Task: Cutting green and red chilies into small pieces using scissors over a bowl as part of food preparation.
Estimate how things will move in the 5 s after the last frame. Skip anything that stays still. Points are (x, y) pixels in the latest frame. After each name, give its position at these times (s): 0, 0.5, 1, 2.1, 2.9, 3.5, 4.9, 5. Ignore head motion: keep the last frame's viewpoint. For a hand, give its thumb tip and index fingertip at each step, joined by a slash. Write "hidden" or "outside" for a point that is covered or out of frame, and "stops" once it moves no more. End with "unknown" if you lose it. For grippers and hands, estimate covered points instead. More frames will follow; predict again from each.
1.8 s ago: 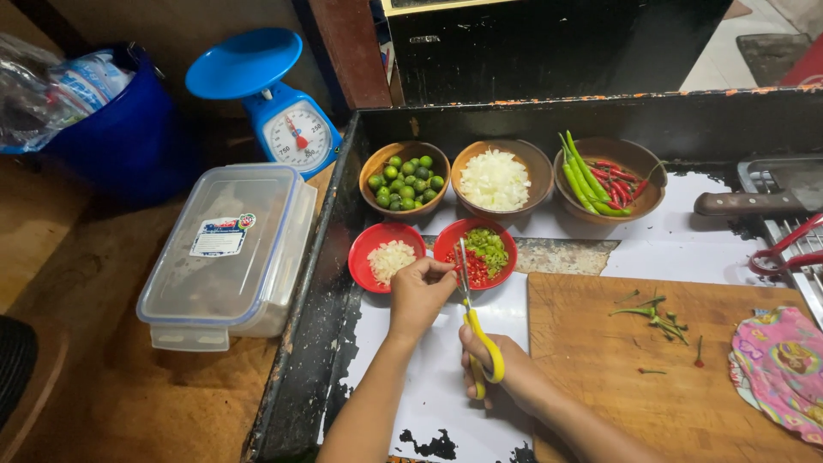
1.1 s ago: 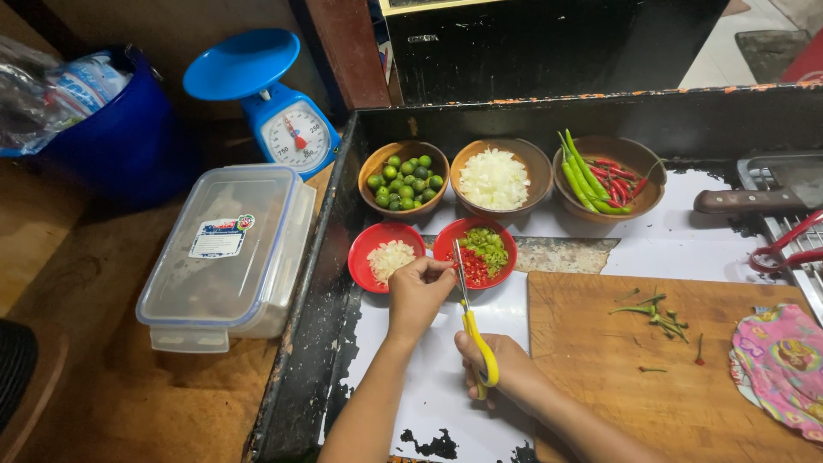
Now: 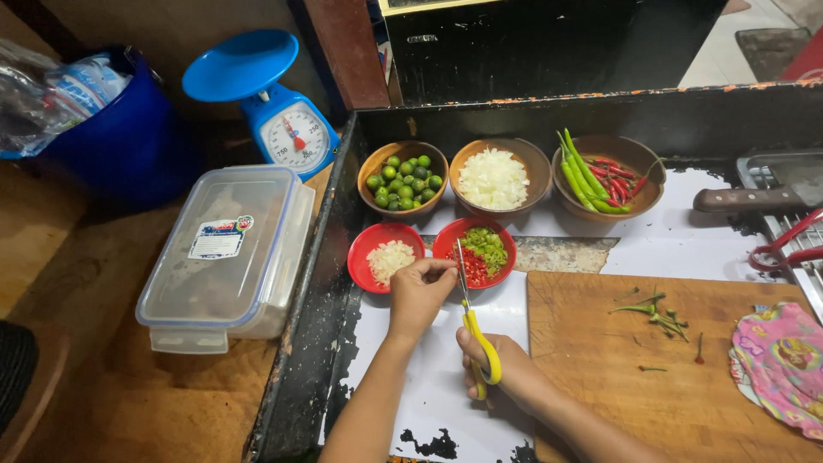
yellow-handled scissors: (472, 322) (470, 324) (469, 324) (467, 324) (479, 316) (472, 315) (499, 304) (492, 305)
small red chili: (455, 265) (455, 264) (448, 263) (446, 263) (435, 255) (624, 301) hidden hidden
small red chili: hidden hidden hidden hidden hidden hidden (549, 183) (494, 212)
left hand: (454, 271)/(458, 265) (453, 269)/(457, 263) (451, 270)/(442, 258) (447, 269)/(442, 259) (439, 262)/(428, 246) (610, 310)/(614, 300) (546, 198)/(544, 183) (498, 225)/(497, 205)
right hand: (457, 328)/(468, 366) (453, 335)/(472, 366) (453, 334)/(472, 366) (450, 335)/(475, 370) (466, 314)/(470, 365) (466, 331)/(466, 363) (490, 295)/(468, 330) (484, 302)/(464, 337)

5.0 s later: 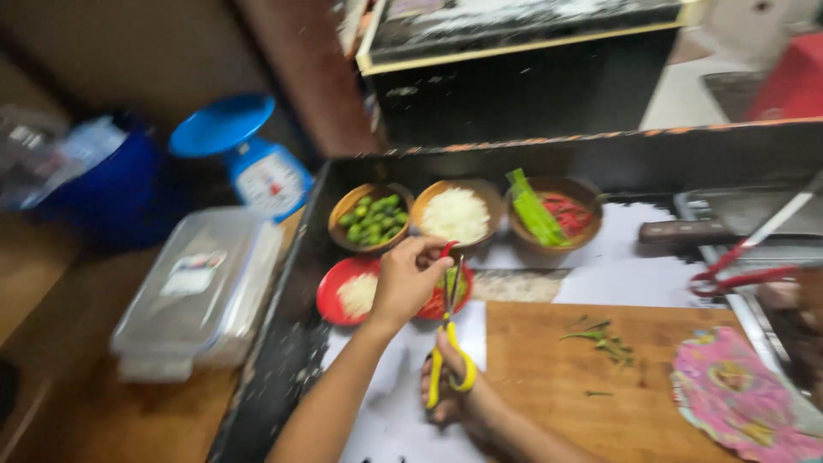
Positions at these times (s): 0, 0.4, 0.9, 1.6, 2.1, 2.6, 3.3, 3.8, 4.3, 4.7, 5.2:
yellow-handled scissors: (447, 337) (428, 347) (428, 342) (426, 346) stops
small red chili: (446, 250) (417, 295) (421, 304) (418, 303) stops
left hand: (450, 261)/(450, 243) (419, 308)/(416, 289) (421, 320)/(422, 298) (418, 315)/(417, 298) (417, 314)/(418, 297) (413, 311)/(414, 294) stops
right hand: (439, 334)/(422, 369) (418, 350)/(416, 387) (414, 346)/(418, 385) (412, 348)/(419, 393) (407, 356)/(422, 392) (409, 351)/(419, 393) (405, 355)/(425, 393) stops

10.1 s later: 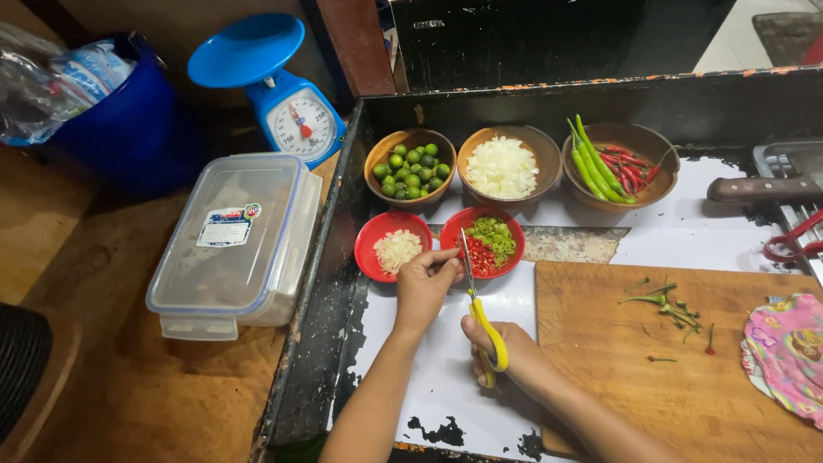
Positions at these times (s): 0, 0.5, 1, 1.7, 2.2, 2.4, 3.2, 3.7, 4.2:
small red chili: (460, 256) (460, 257) (459, 256) (459, 255) (459, 256) (456, 255) (457, 253) (457, 249) (446, 244)
left hand: (456, 261)/(459, 250) (460, 262)/(462, 253) (457, 260)/(459, 253) (456, 258)/(452, 254) (458, 258)/(454, 255) (457, 256)/(452, 254) (455, 256)/(451, 254) (457, 251)/(453, 251) (451, 247)/(444, 243)

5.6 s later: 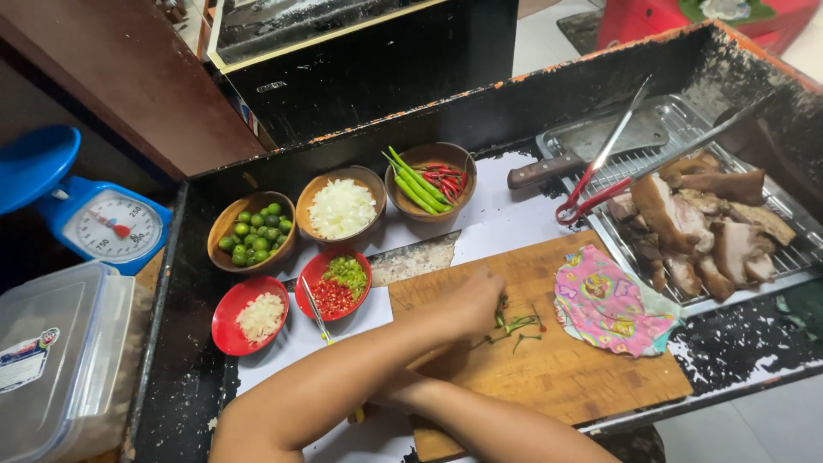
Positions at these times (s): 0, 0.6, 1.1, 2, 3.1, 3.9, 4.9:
yellow-handled scissors: hidden hidden hidden (329, 355) (318, 365) stops
small red chili: (499, 296) (508, 314) stops
long-stemmed red chili: (464, 177) hidden hidden (300, 309) (300, 328) (299, 324) (295, 320)
pile of green chili stems: (512, 324) (519, 340) stops
left hand: (489, 324)/(499, 305) (465, 197)/(471, 193) (463, 152)/(464, 146) (297, 323)/(302, 303) (306, 330)/(310, 326) (305, 325)/(309, 319) (300, 322)/(306, 314)

